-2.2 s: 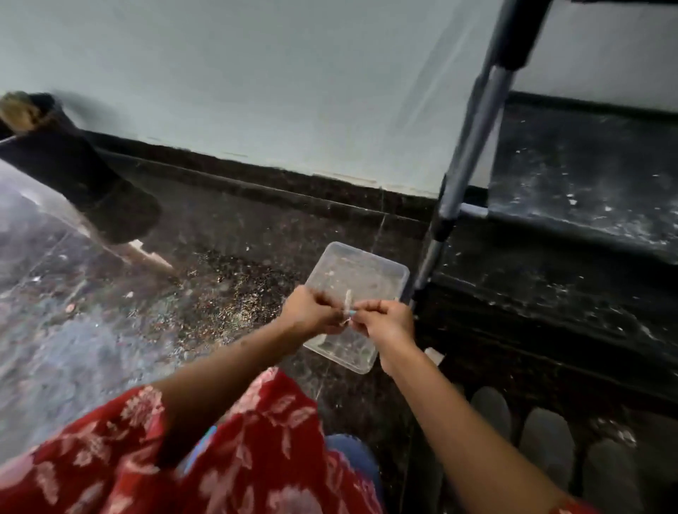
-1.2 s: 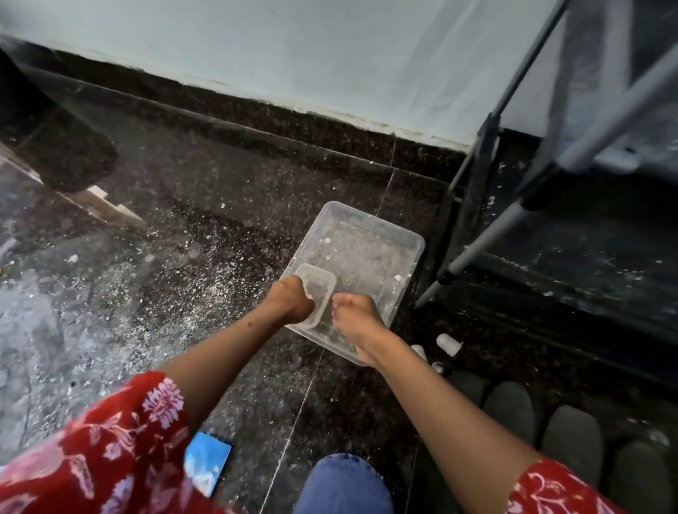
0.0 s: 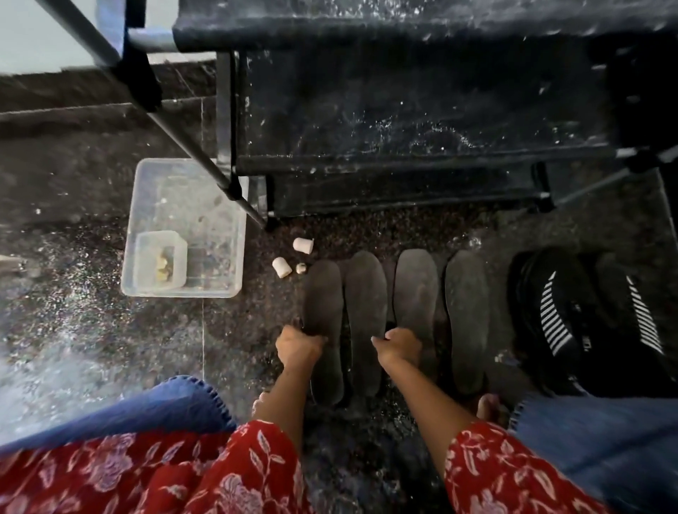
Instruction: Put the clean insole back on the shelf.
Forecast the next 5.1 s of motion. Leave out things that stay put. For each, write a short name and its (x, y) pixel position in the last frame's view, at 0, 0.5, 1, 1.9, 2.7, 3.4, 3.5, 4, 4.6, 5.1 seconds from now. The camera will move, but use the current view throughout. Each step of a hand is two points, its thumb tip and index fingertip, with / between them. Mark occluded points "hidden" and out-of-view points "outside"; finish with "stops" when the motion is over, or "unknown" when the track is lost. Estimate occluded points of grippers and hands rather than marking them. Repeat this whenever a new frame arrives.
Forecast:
dark grey insole: (324, 331) (336, 335) (349, 306) outside outside stops
dark grey insole: (366, 321) (366, 331) (410, 294) (404, 9) outside stops
dark grey insole: (415, 307) (415, 307) (415, 307) (415, 307) (415, 307) (416, 316) (415, 317) (418, 317) (561, 245) outside
dark grey insole: (467, 320) (467, 320) (467, 320) (467, 320) (467, 320) (465, 318) (462, 319) (458, 328) outside outside
left hand: (326, 336)/(299, 337) (320, 345)/(317, 342) (338, 342)/(343, 338) outside (209, 155)/(207, 151) (401, 335)/(390, 335) (408, 333)/(389, 332) (406, 332)/(400, 328) (534, 274)/(527, 266) outside
right hand: (374, 334)/(384, 340) (379, 346)/(379, 341) (442, 336)/(447, 330) outside (669, 102)/(656, 102) (471, 318)/(484, 320) (465, 321)/(486, 323) (472, 331)/(474, 325) outside outside

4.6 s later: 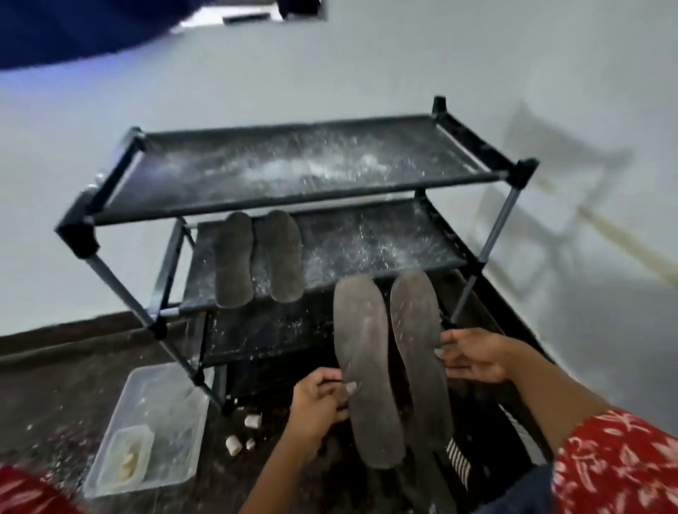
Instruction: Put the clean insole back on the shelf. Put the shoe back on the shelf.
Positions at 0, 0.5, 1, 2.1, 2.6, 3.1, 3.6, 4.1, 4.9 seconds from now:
dark grey insole: (367, 369) (353, 242) (339, 238) stops
dark grey insole: (422, 355) (404, 244) (383, 239) stops
black sneaker with white stripes: (469, 450) hidden hidden (468, 425) (464, 445) (470, 440) (580, 413) outside (267, 126)
black sneaker with white stripes: (514, 437) hidden hidden (519, 414) (514, 436) (522, 429) outside outside (322, 127)
left hand: (354, 387)/(349, 383) (334, 242)/(325, 239) (328, 240)/(318, 241) (548, 474)/(528, 457) outside/(515, 502) (525, 481)/(515, 478) (667, 425)/(650, 397) outside (257, 108)/(266, 87)
right hand: (437, 355)/(427, 345) (414, 234)/(413, 227) (392, 225)/(396, 221) (545, 455)/(536, 446) (542, 510)/(535, 495) (545, 461)/(536, 460) outside outside (329, 98)/(321, 80)

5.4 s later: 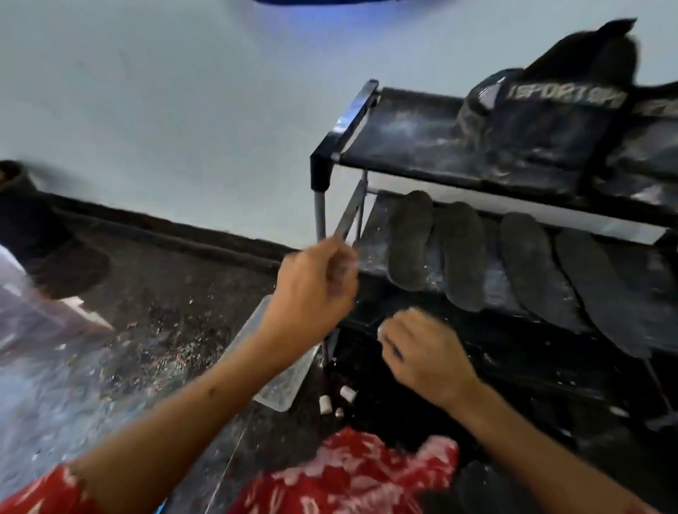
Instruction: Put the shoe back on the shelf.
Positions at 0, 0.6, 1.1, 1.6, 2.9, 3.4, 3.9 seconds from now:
small white cylinder: (325, 404) (327, 408) (302, 398) (278, 388) (268, 385) stops
small white cylinder: (347, 393) (346, 394) (348, 393) (288, 374) (278, 374) stops
tiny silvery ball: (340, 412) (340, 412) hidden hidden (331, 417) (285, 385) hidden
left hand: (351, 268)/(355, 262) (320, 385)/(318, 388) (329, 398)/(326, 399) (280, 385)/(277, 379) (324, 421)/(326, 410) (282, 396)/(290, 381) (277, 390)/(280, 385)
right hand: (387, 338)/(391, 341) (343, 384)/(341, 380) (342, 393)/(341, 378) (285, 378)/(283, 365) (333, 417)/(329, 410) (285, 385)/(281, 379) (273, 382)/(277, 387)

